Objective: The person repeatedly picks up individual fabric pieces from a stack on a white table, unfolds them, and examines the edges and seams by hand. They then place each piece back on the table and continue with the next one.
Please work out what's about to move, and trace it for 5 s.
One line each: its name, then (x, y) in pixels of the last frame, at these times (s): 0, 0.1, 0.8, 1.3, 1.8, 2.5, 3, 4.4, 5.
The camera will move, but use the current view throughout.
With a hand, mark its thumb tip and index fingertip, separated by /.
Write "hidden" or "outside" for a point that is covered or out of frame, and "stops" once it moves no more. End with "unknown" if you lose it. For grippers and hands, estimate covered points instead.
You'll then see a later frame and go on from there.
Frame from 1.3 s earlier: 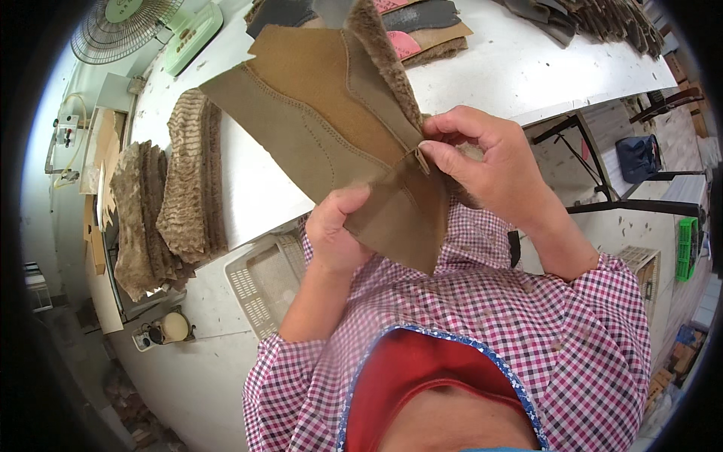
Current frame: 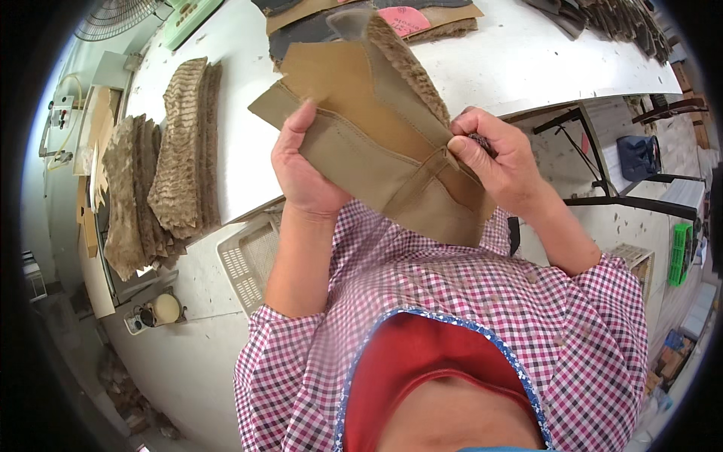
olive and tan boot upper with fur lining: (378, 138) (375, 123) (392, 142) (367, 123) (368, 132) (379, 132) (391, 140) (419, 108) (363, 115)
left hand: (296, 109)/(330, 78) (302, 108)/(337, 75) (323, 129)/(360, 96) (290, 124)/(328, 77) (313, 132)/(347, 94) (348, 142)/(382, 108) (364, 146)/(398, 121) (409, 201)/(430, 161) (375, 198)/(378, 152)
right hand: (456, 143)/(453, 140) (468, 97)/(448, 89) (408, 90)/(402, 95) (435, 137)/(446, 110) (437, 147)/(447, 134) (440, 133)/(450, 124) (444, 131)/(460, 131) outside (442, 94)/(416, 101)

